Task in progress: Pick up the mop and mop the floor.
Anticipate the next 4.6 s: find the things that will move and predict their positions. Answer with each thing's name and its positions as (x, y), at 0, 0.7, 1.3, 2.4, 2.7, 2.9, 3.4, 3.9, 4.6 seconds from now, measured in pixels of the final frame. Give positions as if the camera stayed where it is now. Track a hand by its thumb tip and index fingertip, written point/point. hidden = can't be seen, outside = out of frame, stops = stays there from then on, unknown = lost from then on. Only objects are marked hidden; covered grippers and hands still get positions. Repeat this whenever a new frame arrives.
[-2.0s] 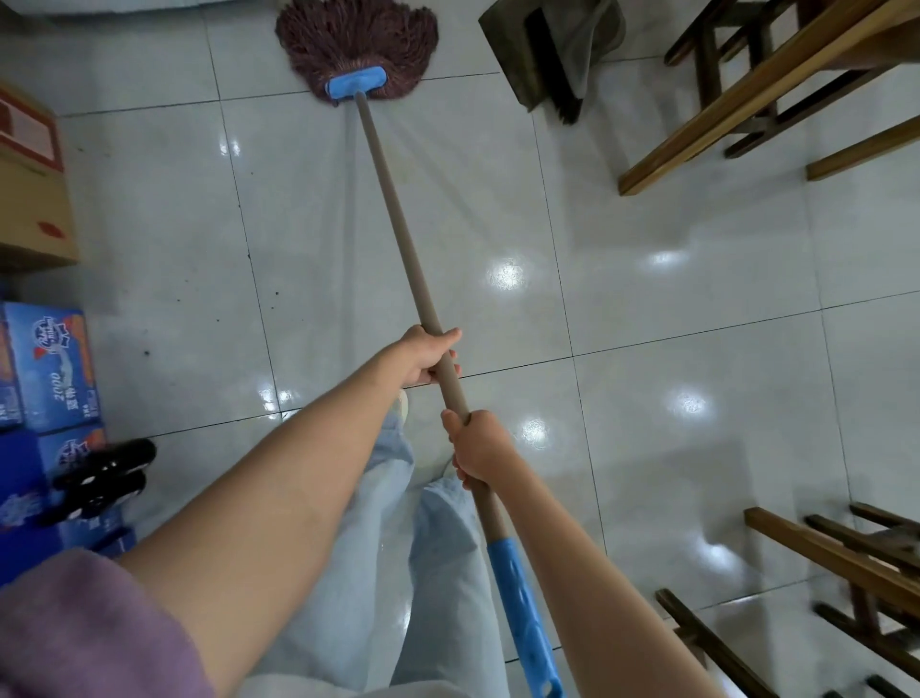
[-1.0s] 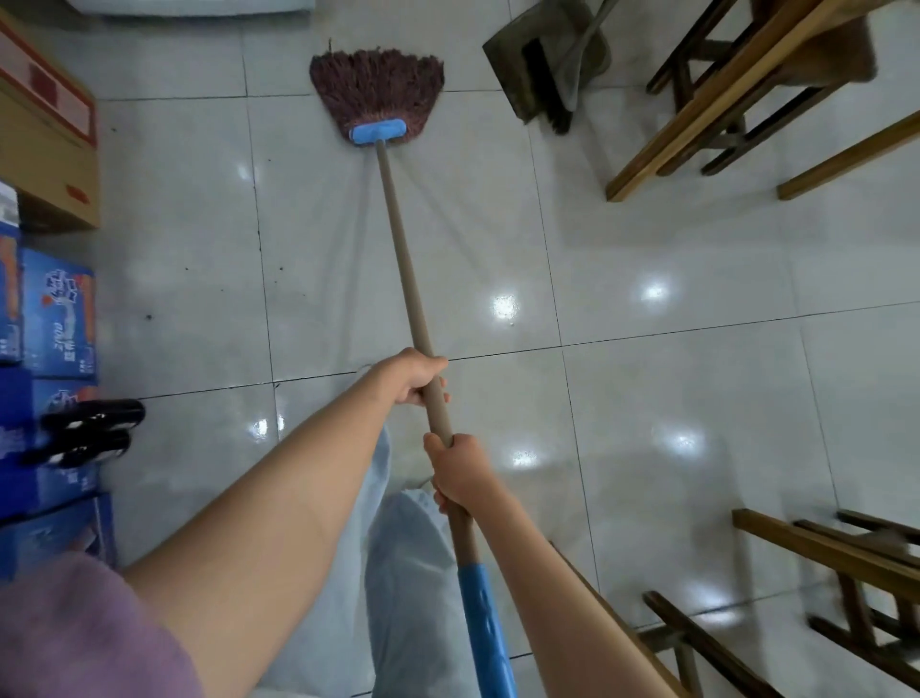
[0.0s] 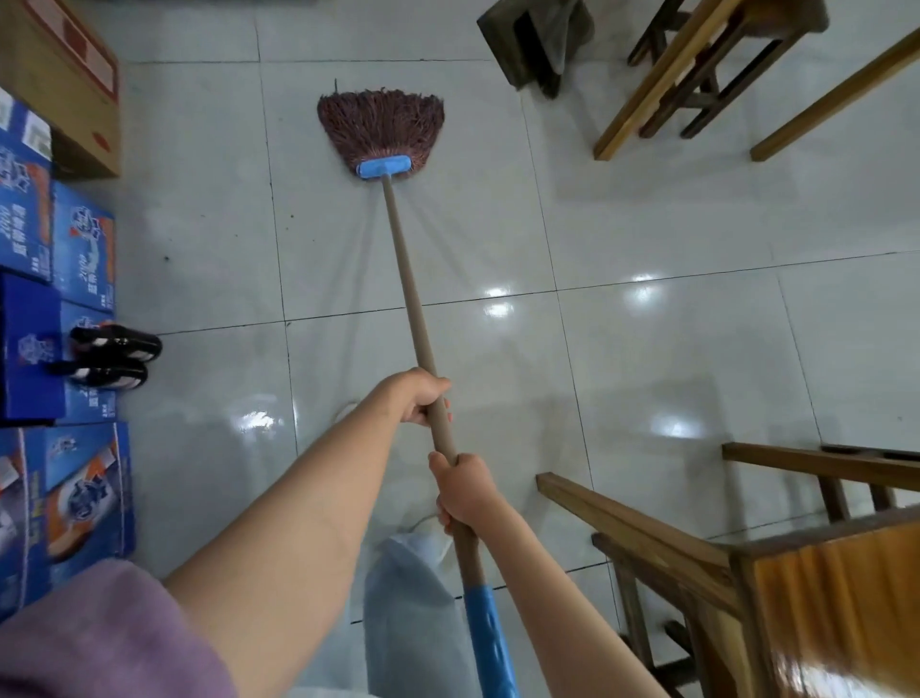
string mop with maroon head and long handle: (418, 328) (434, 342) (403, 277) (384, 239) (393, 277) (412, 314) (426, 343) (435, 327) (370, 244)
left hand: (447, 387)/(443, 393) (471, 406)/(467, 413) (440, 335)/(437, 342) (422, 297)/(419, 305) (430, 331)/(426, 338) (451, 368)/(446, 376) (472, 395)/(450, 395) (483, 380)/(469, 378) (419, 300)/(412, 300)
right hand: (432, 453)/(437, 476) (465, 478)/(472, 495) (433, 393)/(442, 411) (412, 350)/(423, 361) (418, 394)/(430, 405) (441, 440)/(454, 449) (462, 478)/(472, 484) (483, 445)/(496, 460) (410, 344)/(423, 359)

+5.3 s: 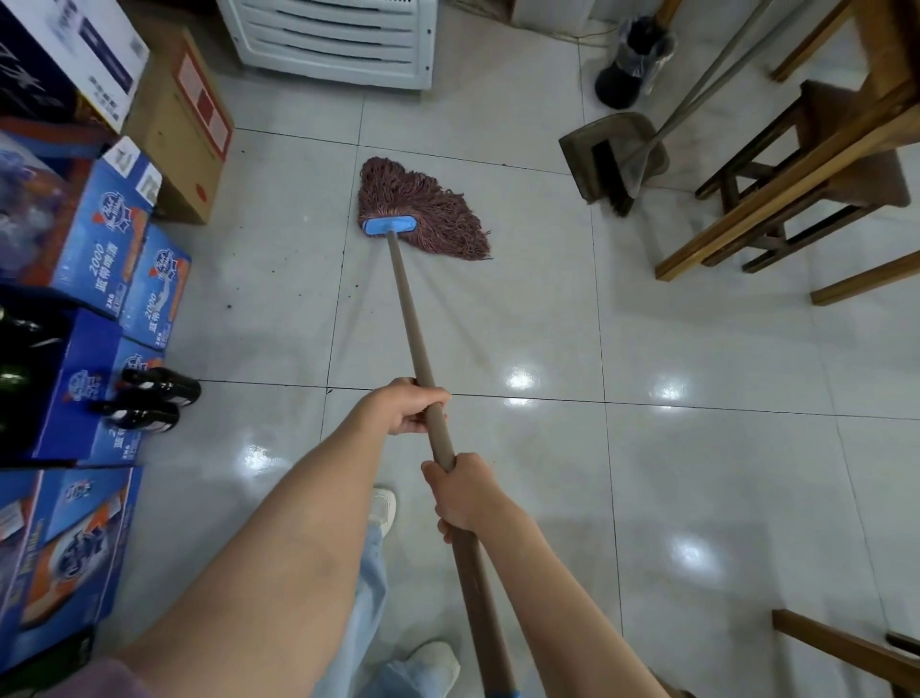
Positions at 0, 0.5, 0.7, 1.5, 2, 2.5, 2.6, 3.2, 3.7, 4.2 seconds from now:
string mop with maroon head and long handle: (415, 338) (404, 465) (393, 464) (321, 311) (291, 253) (284, 347) (289, 384) (275, 444) (218, 302) (192, 254)
left hand: (446, 403)/(441, 399) (448, 530)/(442, 526) (437, 521)/(430, 519) (363, 373)/(354, 375) (328, 313)/(322, 313) (327, 407)/(324, 408) (335, 441)/(331, 443) (326, 492)/(322, 500) (263, 365)/(262, 367) (236, 313)/(236, 317)
right hand: (425, 465)/(439, 483) (430, 638)/(446, 647) (419, 630)/(437, 635) (324, 441)/(336, 458) (286, 363)/(294, 374) (284, 481)/(293, 497) (295, 524)/(304, 543) (287, 595)/(296, 620) (212, 427)/(215, 442) (173, 361)/(177, 374)

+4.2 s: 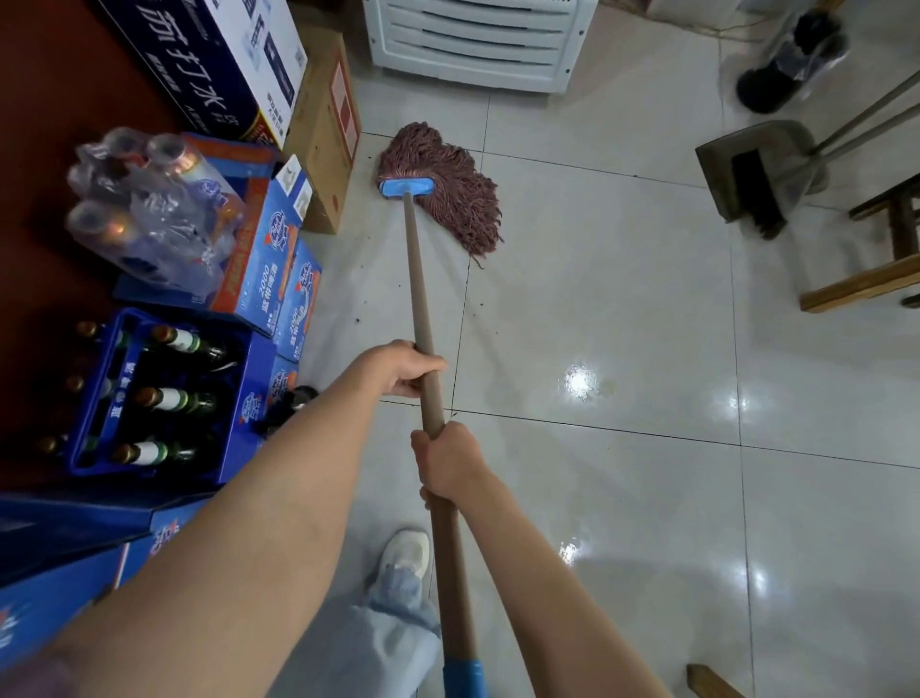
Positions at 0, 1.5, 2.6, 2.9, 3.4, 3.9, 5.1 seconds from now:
string mop with maroon head and long handle: (420, 309) (428, 666) outside outside (411, 682) outside outside
left hand: (444, 366)/(439, 369) outside outside outside outside/(430, 694) outside outside
right hand: (417, 434)/(427, 451) outside outside outside outside outside outside

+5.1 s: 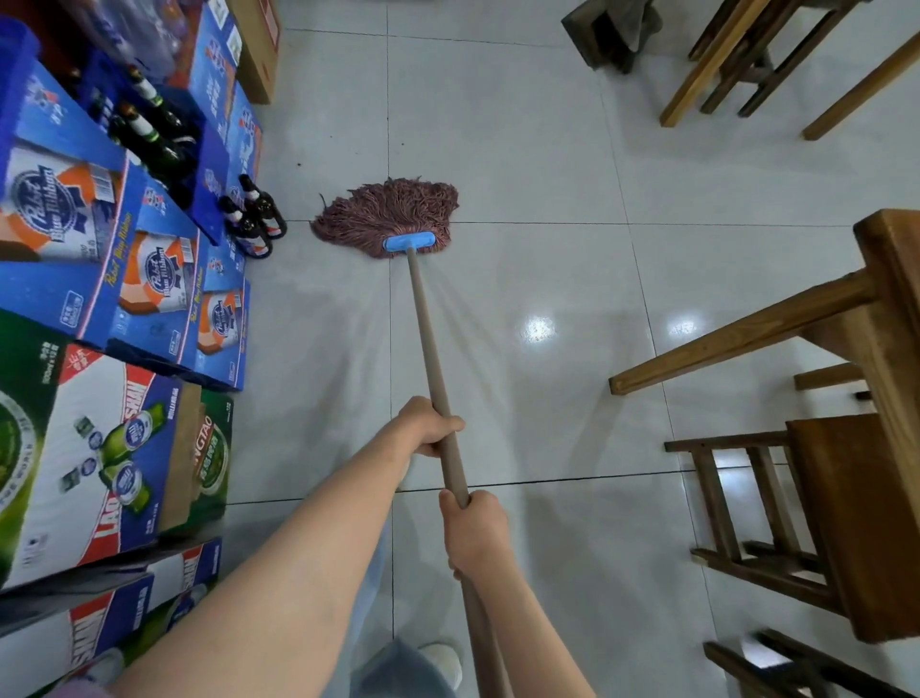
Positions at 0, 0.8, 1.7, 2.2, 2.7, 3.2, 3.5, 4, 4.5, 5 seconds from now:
string mop with maroon head and long handle: (431, 357) (427, 247) (478, 422) (480, 403) (482, 297) (491, 267) (515, 315) (538, 409) (527, 426) (567, 474)
left hand: (460, 425)/(447, 425) (449, 309)/(437, 313) (506, 493)/(487, 487) (498, 470)/(482, 467) (501, 360)/(484, 363) (508, 327)/(494, 330) (540, 377)/(520, 380) (565, 480)/(544, 477) (554, 503)/(531, 498) (598, 565)/(579, 557)
right hand: (448, 489)/(453, 516) (429, 343)/(436, 360) (496, 579)/(505, 610) (486, 542)/(495, 572) (484, 401)/(496, 422) (494, 364)/(503, 383) (539, 431)/(548, 455) (564, 561)/(574, 588) (548, 588)/(555, 617) (602, 675)/outside

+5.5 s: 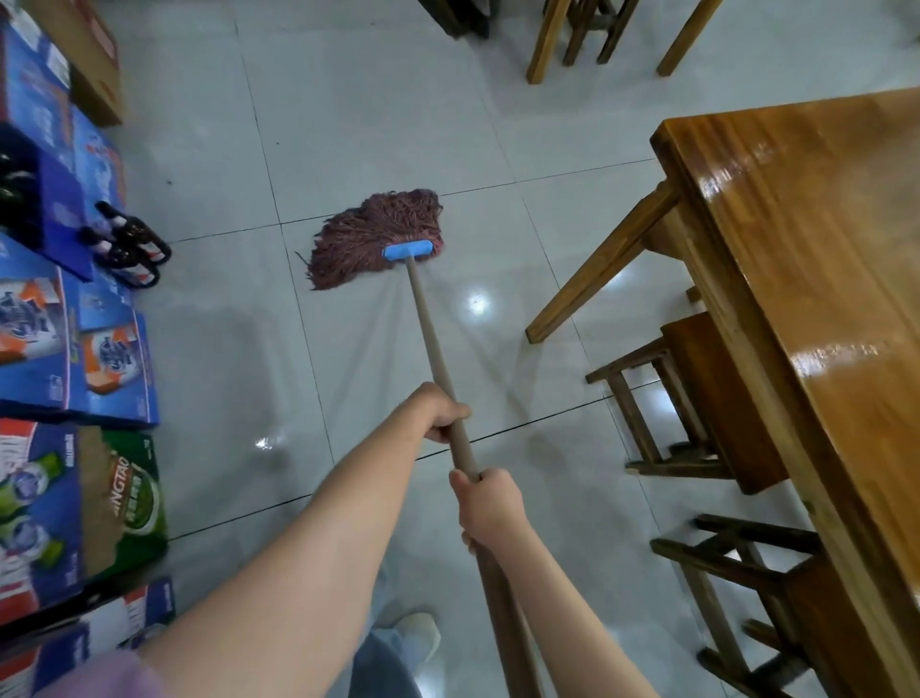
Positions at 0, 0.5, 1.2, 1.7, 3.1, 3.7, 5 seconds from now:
string mop with maroon head and long handle: (434, 353) (439, 302) (517, 441) (522, 471) (538, 456) (485, 363) (506, 651)
left hand: (470, 412)/(458, 415) (472, 354)/(457, 356) (553, 497)/(551, 506) (551, 522)/(548, 537) (567, 495)/(561, 506) (528, 410)/(511, 410) (550, 671)/(546, 692)
right hand: (450, 471)/(466, 495) (462, 402)/(475, 420) (577, 578)/(598, 606) (576, 616)/(592, 641) (580, 571)/(596, 593) (530, 468)/(546, 488) outside

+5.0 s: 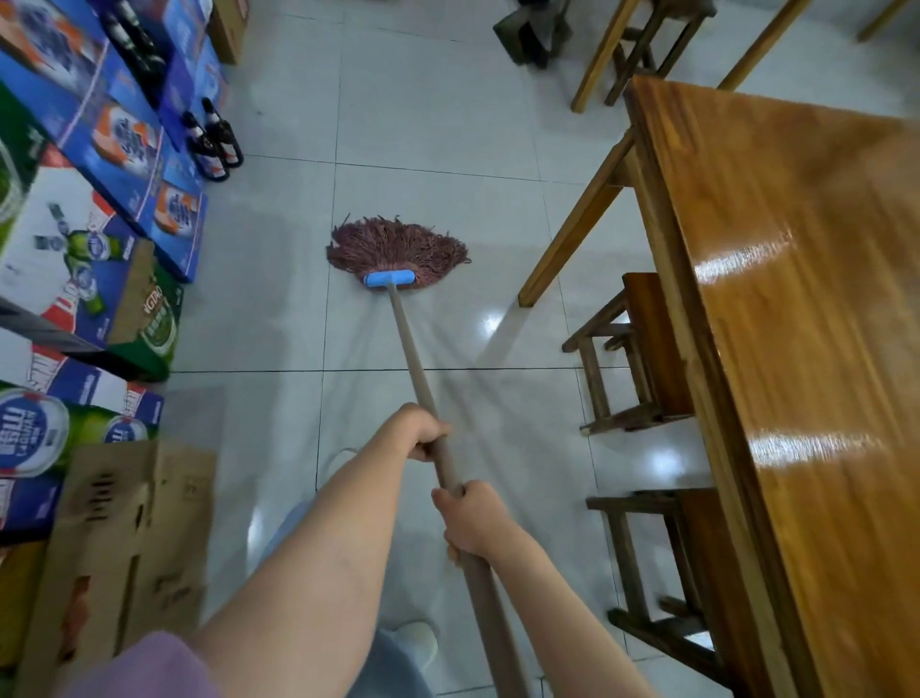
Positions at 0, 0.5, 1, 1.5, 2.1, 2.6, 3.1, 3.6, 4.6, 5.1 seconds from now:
string mop with maroon head and long handle: (417, 371) (411, 393) (375, 316) (338, 243) (326, 291) (333, 388) (319, 401) (278, 330) (260, 304) (285, 417)
left hand: (449, 428)/(441, 433) (445, 450)/(434, 453) (407, 369)/(398, 376) (364, 294)/(355, 301) (355, 347)/(348, 352) (372, 444)/(364, 447) (363, 460)/(357, 463) (318, 387)/(311, 393) (297, 356)/(294, 361) (332, 463)/(328, 467)
right hand: (436, 488)/(452, 506) (434, 510)/(450, 525) (387, 411)/(400, 427) (333, 321)/(346, 336) (318, 385)/(330, 398) (342, 513)/(351, 525) (334, 530)/(348, 542) (276, 440)/(289, 453) (254, 403)/(269, 415) (300, 543)/(310, 559)

